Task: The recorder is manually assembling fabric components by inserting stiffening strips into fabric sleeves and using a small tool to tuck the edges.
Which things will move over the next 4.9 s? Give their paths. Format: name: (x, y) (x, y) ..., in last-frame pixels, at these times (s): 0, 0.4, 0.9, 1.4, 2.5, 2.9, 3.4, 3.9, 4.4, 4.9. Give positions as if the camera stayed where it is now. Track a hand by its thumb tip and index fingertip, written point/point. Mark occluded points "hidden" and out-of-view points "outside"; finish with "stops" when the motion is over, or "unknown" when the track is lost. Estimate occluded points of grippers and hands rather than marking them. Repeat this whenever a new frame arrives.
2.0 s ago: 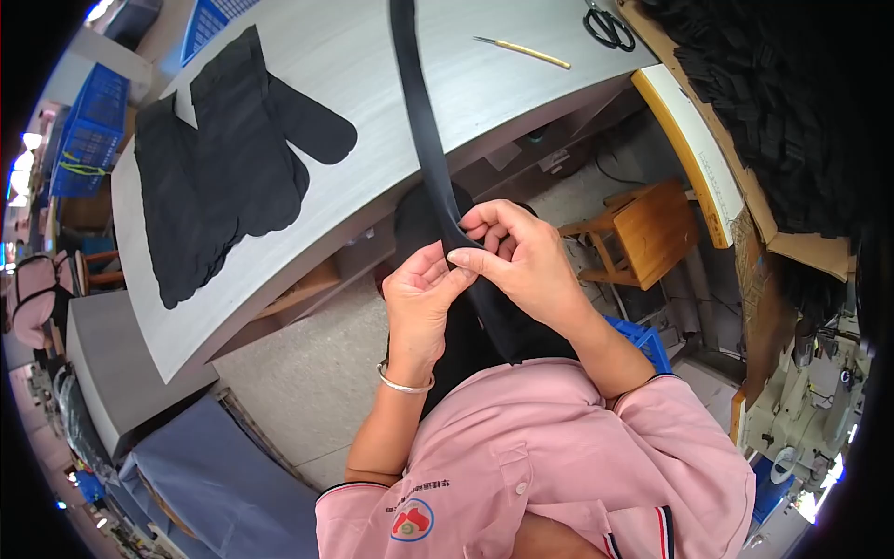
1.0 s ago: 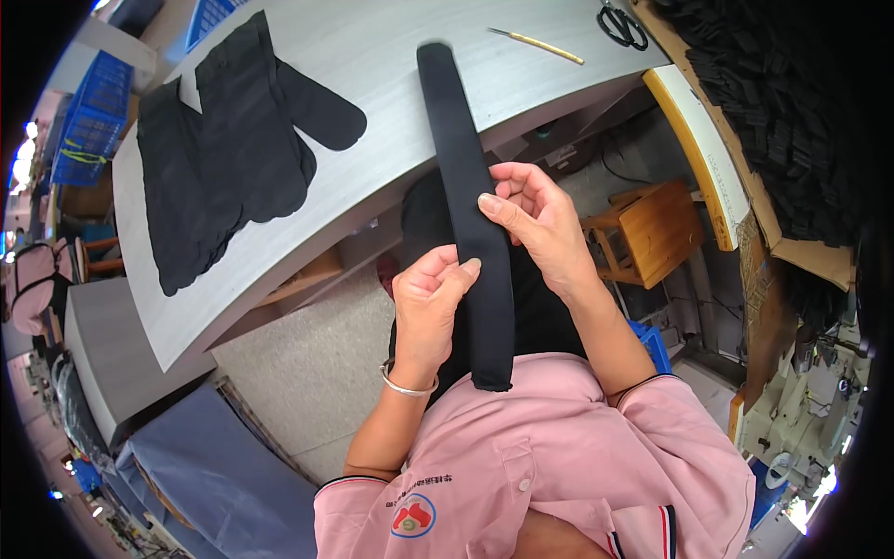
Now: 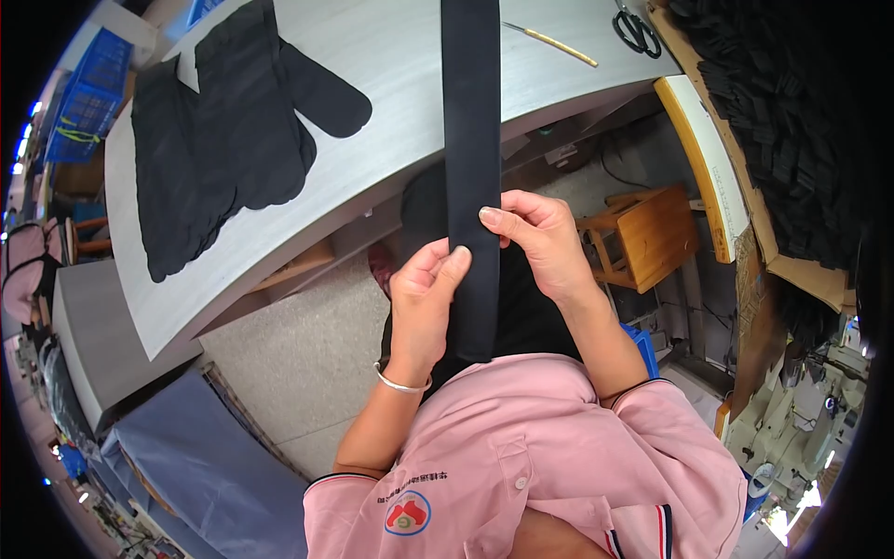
long black fabric sleeve with stiffener: (474, 161) (452, 121) (453, 112) (444, 124) (370, 184) (396, 176) (412, 186) (436, 174) (481, 167) (474, 171)
left hand: (466, 253)/(470, 243) (476, 194)/(488, 197) (501, 221)/(502, 218) (484, 220)/(485, 202) (439, 233)/(421, 188) (467, 235)/(441, 197) (471, 247)/(453, 200) (477, 250)/(457, 203) (488, 264)/(477, 210) (486, 257)/(463, 211)
right hand: (485, 214)/(475, 215) (475, 165)/(476, 121) (427, 40)/(429, 17) (447, 67)/(442, 55) (468, 273)/(476, 239) (469, 250)/(477, 243) (481, 256)/(488, 249) (482, 261)/(479, 252) (488, 278)/(494, 273) (490, 263)/(501, 267)

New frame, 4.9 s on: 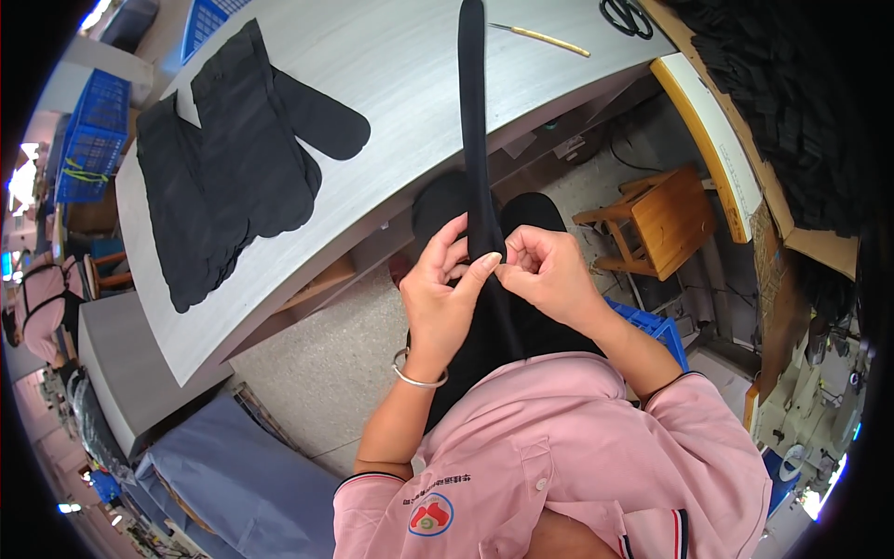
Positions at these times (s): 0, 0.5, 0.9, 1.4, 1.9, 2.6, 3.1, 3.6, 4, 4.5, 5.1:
long black fabric sleeve with stiffener: (478, 179) (441, 194) (452, 196) (454, 202) (465, 195) (474, 173) (453, 110) (453, 107) (454, 107) (453, 120) (451, 139)
left hand: (498, 264)/(472, 220) (483, 256)/(469, 221) (483, 258)/(475, 225) (490, 242)/(493, 224) (451, 207)/(467, 199) (468, 162)/(471, 162) (465, 77)/(423, 44) (459, 69)/(416, 34) (460, 69)/(414, 32) (491, 225)/(474, 219) (497, 252)/(491, 243)
right hand: (504, 269)/(515, 272) (499, 261)/(508, 252) (495, 270)/(505, 251) (491, 262)/(503, 233) (505, 268)/(505, 264) (496, 243)/(495, 246) (480, 195)/(477, 206) (517, 214)/(503, 219) (539, 207)/(532, 210) (516, 239)/(517, 228) (508, 224)/(503, 220)

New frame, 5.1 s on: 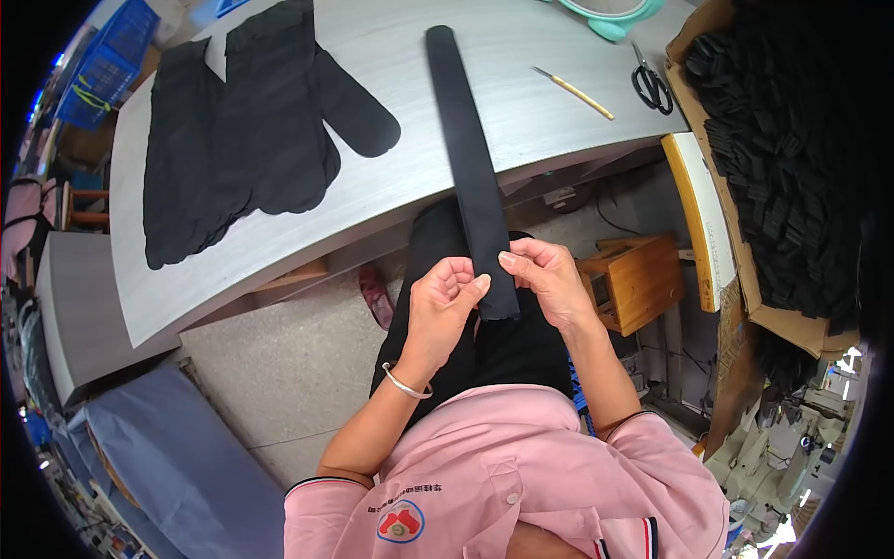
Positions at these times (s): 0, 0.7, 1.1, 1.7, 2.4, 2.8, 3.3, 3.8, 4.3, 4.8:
long black fabric sleeve with stiffener: (472, 165) (477, 192) (478, 196) (479, 174) (460, 151) (458, 123) (444, 119) (448, 113) (451, 125) (494, 159)
left hand: (490, 280)/(485, 271) (497, 271)/(494, 262) (497, 281)/(494, 262) (493, 249)/(496, 239) (501, 256)/(502, 251) (475, 261)/(488, 256) (487, 223)/(486, 222) (496, 231)/(499, 234) (482, 245)/(456, 204) (504, 291)/(486, 247)
right hand: (506, 256)/(500, 251) (501, 266)/(508, 262) (500, 234)/(490, 228) (490, 194)/(490, 199) (453, 123)/(439, 93) (441, 77)/(434, 53) (440, 196)/(425, 154) (413, 61)/(409, 38) (456, 82)/(460, 63) (521, 236)/(513, 208)

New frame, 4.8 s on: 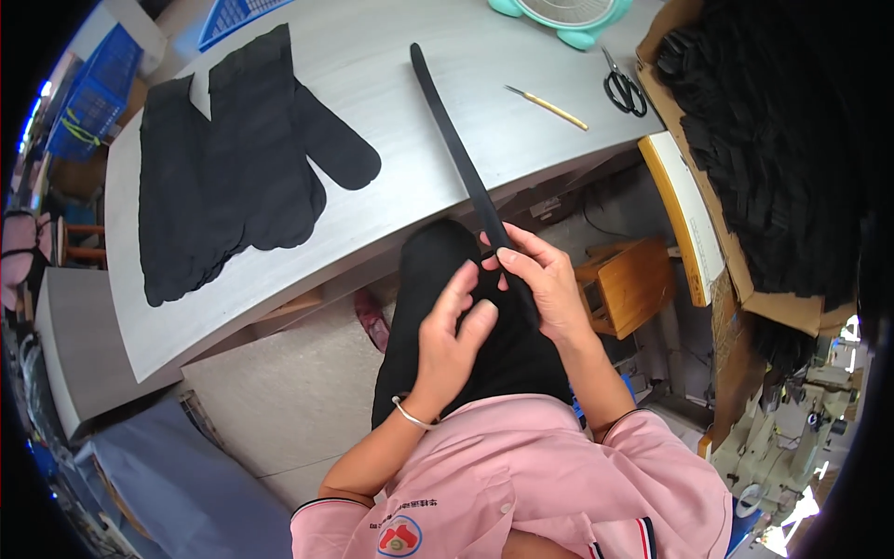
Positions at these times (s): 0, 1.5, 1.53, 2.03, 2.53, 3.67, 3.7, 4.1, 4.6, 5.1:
long black fabric sleeve with stiffener: (472, 182) (452, 348) (451, 347) (477, 327) (497, 170) (437, 180) (440, 181) (441, 207) (495, 255) (509, 302)
left hand: (492, 309)/(471, 267) (465, 358)/(457, 292) (465, 358)/(459, 292) (462, 327)/(472, 270) (524, 215)/(531, 196) (492, 255)/(506, 253) (495, 260)/(510, 258) (450, 186)/(459, 186) (398, 170)/(414, 147) (447, 250)/(440, 234)
right hand: (503, 255)/(494, 227) (557, 405)/(571, 406) (556, 404)/(569, 404) (552, 401)/(564, 386) (522, 318)/(537, 288) (508, 296)/(511, 295) (504, 292)/(504, 293) (521, 331)/(514, 345) (556, 314)/(569, 261) (481, 275)/(491, 254)

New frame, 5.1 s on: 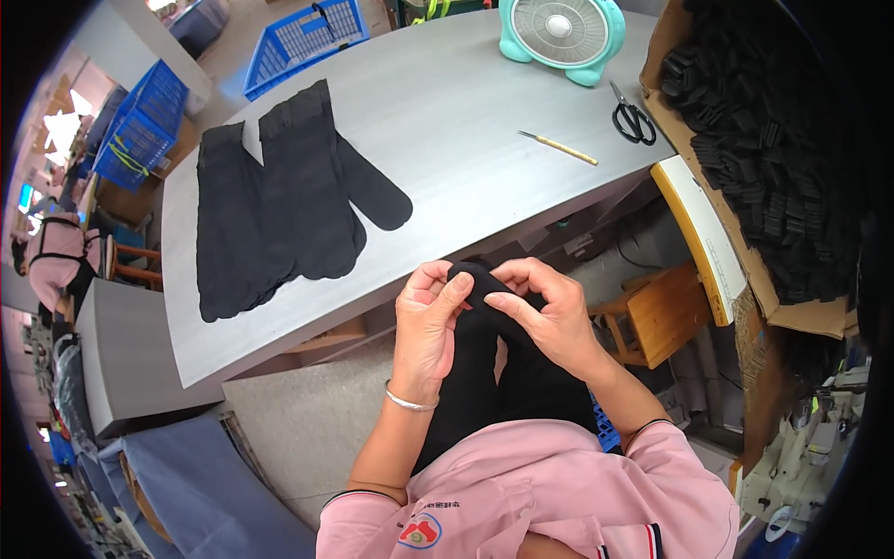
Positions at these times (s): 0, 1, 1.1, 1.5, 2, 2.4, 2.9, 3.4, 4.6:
long black fabric sleeve with stiffener: (520, 324) (529, 306) (524, 292) (497, 272) (513, 293) (515, 312) (521, 327) (519, 327) (511, 317)
wooden-handled awl: (562, 147) (562, 147) (562, 147) (553, 147) (511, 266) (519, 285) (574, 303) (558, 296) (535, 310)
left hand: (465, 279)/(460, 266) (477, 272)/(483, 255) (473, 260)/(482, 248) (454, 253)/(460, 239) (469, 271)/(475, 252) (474, 288)/(478, 265) (485, 299)/(487, 276) (480, 300)/(487, 283) (460, 238)/(464, 233)
right hand: (495, 301)/(503, 282) (501, 266)/(505, 266) (500, 251)/(499, 255) (545, 143)/(548, 138) (512, 264)/(495, 247) (517, 287)/(499, 268) (535, 309)/(510, 282) (521, 300)/(505, 288) (507, 320)/(514, 313)

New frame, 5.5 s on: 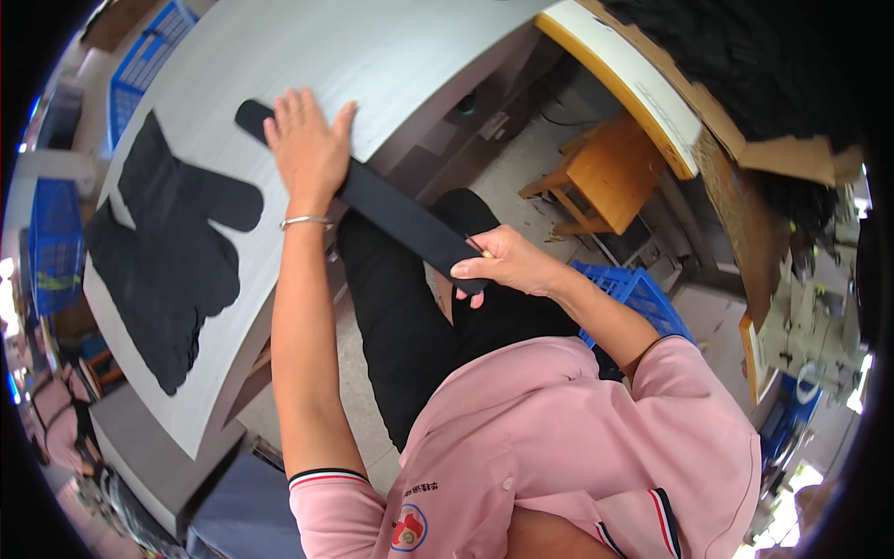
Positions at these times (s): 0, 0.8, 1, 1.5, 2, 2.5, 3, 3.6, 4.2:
long black fabric sleeve with stiffener: (377, 200) (376, 193) (377, 210) (362, 213) (395, 167) (398, 174) (367, 189) (349, 195) (349, 231)
wooden-handled awl: (487, 254) (475, 258) (504, 271) (504, 252) (562, 243) (572, 209) (536, 248) (523, 246) (516, 254)
left hand: (352, 107)/(299, 89) (429, 255)/(422, 259) (433, 269)/(428, 267) (413, 233)/(421, 222) (419, 171)/(440, 155) (451, 174)/(458, 154) (457, 186)/(466, 163) (441, 194)/(448, 185) (437, 201)/(430, 190)
right hand: (455, 267)/(454, 272) (452, 267)/(456, 271) (458, 261)/(461, 263) (480, 260)/(471, 252) (513, 224)/(523, 217) (531, 195)/(545, 193) (517, 204)/(507, 195) (485, 224)/(475, 213) (498, 212)/(486, 204)

